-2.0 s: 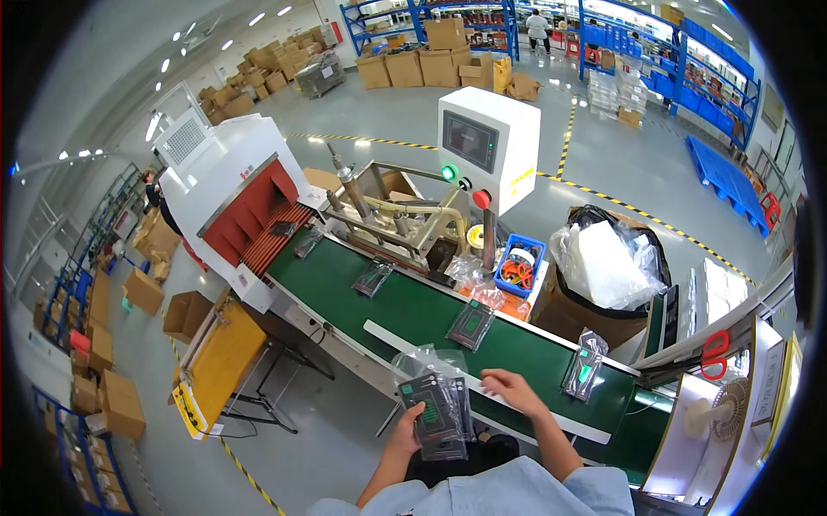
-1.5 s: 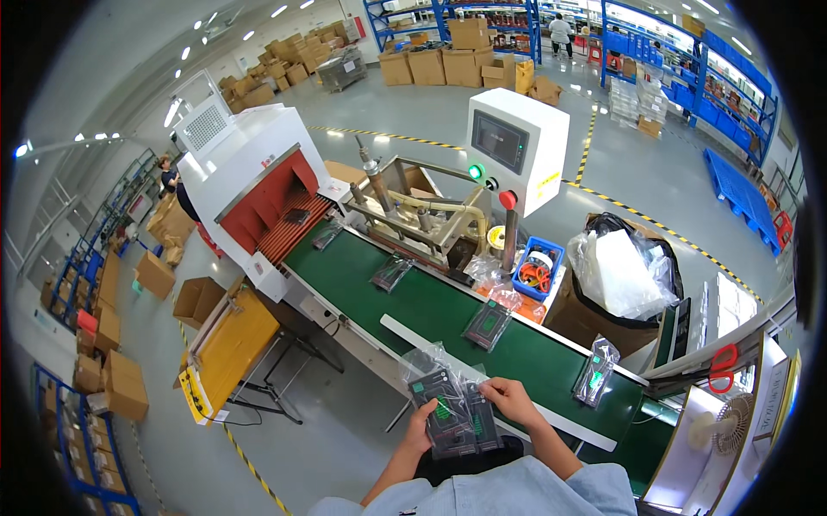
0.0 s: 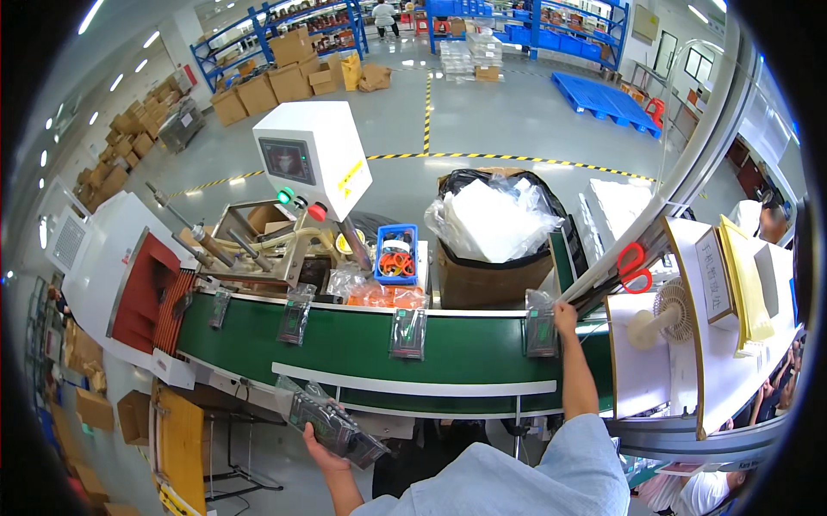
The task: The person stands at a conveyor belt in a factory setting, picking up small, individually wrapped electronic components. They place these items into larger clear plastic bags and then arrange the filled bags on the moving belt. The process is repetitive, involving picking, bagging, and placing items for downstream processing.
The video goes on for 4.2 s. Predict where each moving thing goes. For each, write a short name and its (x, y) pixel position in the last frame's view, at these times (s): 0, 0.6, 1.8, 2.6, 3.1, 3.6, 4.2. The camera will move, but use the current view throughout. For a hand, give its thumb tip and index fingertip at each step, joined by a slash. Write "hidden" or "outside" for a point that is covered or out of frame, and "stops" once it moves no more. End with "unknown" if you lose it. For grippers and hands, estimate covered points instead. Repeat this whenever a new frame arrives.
stack of bagged dark phone cases: (331, 426) (345, 423) (334, 418) (316, 418) (333, 417) (361, 420) (397, 442)
dark phone case in clear bag: (540, 326) (505, 323) (272, 323) stops
dark phone case in clear bag: hidden hidden (415, 426) (571, 327) (532, 327) (499, 325) (376, 333)
left hand: (304, 427)/(321, 405) (327, 428)/(346, 411) (327, 421)/(341, 399) (302, 423)/(312, 401) (327, 429)/(332, 409) (357, 427)/(363, 414) (393, 448)/(401, 433)
right hand: (552, 303)/(552, 306) (511, 305)/(517, 305) (406, 404)/(405, 403) (580, 299)/(581, 300) (545, 305)/(546, 309) (510, 306)/(513, 307) (397, 418)/(397, 414)

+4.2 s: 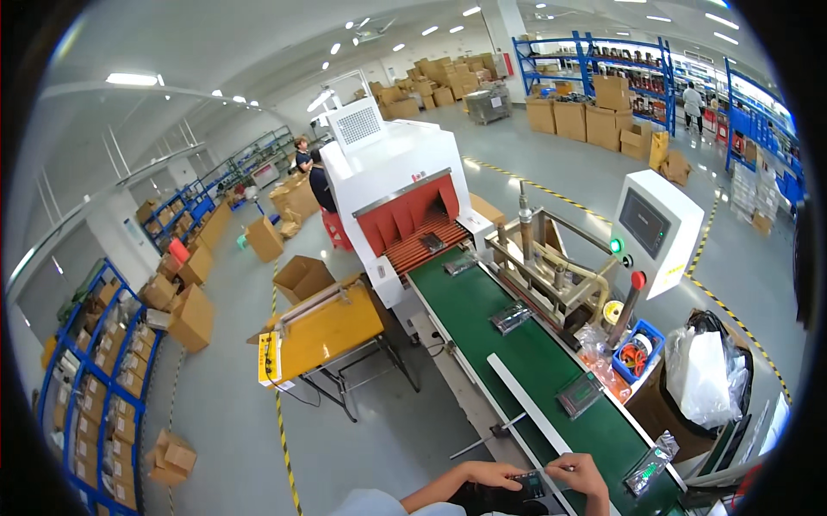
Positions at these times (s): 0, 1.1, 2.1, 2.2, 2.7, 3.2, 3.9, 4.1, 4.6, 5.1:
dark phone case in clear bag: hidden (567, 474) (674, 490) (665, 481) (649, 461) (591, 386) stops
left hand: (519, 487)/(530, 482) (542, 481)/(550, 481) (548, 504)/(554, 507) (546, 498)/(551, 504) (510, 488)/(518, 494) outside unknown
right hand: (552, 470)/(552, 467) (577, 489)/(574, 482) (682, 484)/(681, 484) (674, 478)/(672, 480) (666, 454)/(668, 458) outside unknown

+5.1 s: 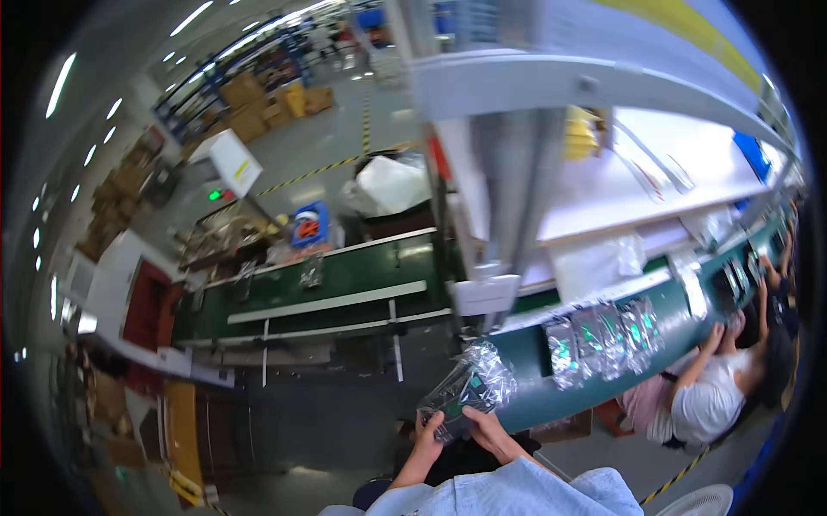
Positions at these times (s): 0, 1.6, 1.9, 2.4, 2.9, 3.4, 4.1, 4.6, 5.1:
stack of bagged dark phone cases: (465, 393) (259, 336) (267, 337) (279, 335) (280, 332) (285, 336) (271, 308) (271, 326) (276, 329)
dark phone case in clear bag: hidden (206, 282) (330, 240) (316, 244) (175, 227) stops
dark phone case in clear bag: hidden hidden hidden hidden hidden hidden (172, 178) (256, 203) (204, 213)
left hand: (439, 417)/(434, 401) (243, 352)/(266, 329) (252, 354)/(267, 335) (265, 351)/(278, 338) (278, 349)/(289, 340) (283, 354)/(295, 347) (263, 321)/(274, 314) (258, 334)/(278, 322) (265, 341)/(276, 332)
right hand: (467, 413)/(470, 395) (335, 304)/(336, 303) (401, 243)/(401, 246) (377, 249)/(384, 249) (280, 298)/(285, 301) (286, 301)/(291, 303) (354, 255)/(358, 259) (401, 243)/(405, 247) (334, 273)/(337, 272)

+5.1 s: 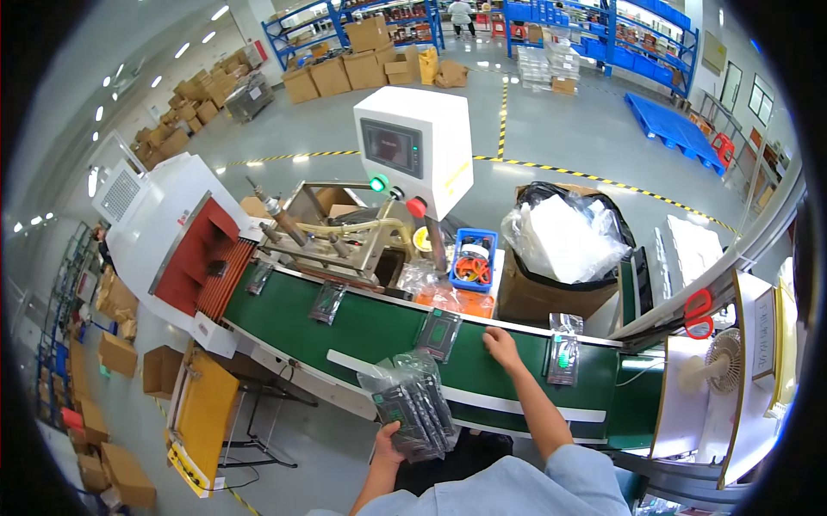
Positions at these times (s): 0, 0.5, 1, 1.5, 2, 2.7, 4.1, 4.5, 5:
stack of bagged dark phone cases: (413, 409) (393, 408) (440, 412) (421, 378) (426, 410) (447, 409) (401, 400) (413, 408) (425, 409)
dark phone case in clear bag: hidden hidden hidden (537, 395) (558, 350) (442, 334) stops
dark phone case in clear bag: hidden hidden hidden hidden hidden hidden (612, 362) (572, 352) (569, 349)
left hand: (397, 424)/(410, 410) (380, 425)/(392, 413) (429, 430)/(441, 417) (411, 391)/(418, 383) (413, 417)/(426, 404) (433, 417)/(446, 410) (390, 407)/(405, 395) (401, 416)/(418, 405) (418, 418)/(431, 408)
right hand: (488, 337)/(488, 333) (426, 356)/(423, 360) (476, 384)/(470, 382) (554, 373)/(550, 369) (576, 336)/(576, 337) (476, 392)/(470, 388) (617, 338)/(616, 341) (582, 337)/(579, 341) (549, 344)/(553, 343)

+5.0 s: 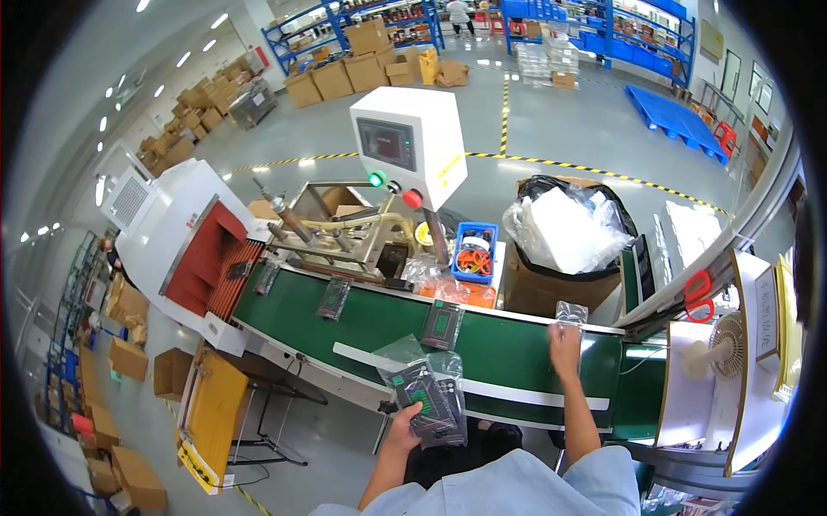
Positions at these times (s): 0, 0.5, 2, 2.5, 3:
stack of bagged dark phone cases: (428, 396) (445, 404) (413, 386) (446, 404) (462, 410)
dark phone case in clear bag: (567, 333) (550, 338) stops
dark phone case in clear bag: hidden hidden (621, 353) (576, 340) (562, 336)
left hand: (420, 404)/(434, 396) (435, 416)/(446, 404) (417, 404)/(426, 381) (442, 416)/(461, 403) (454, 422)/(465, 413)
right hand: (551, 332)/(556, 332) (497, 348)/(492, 352) (638, 327)/(637, 329) (592, 323)/(592, 326) (555, 327)/(562, 324)

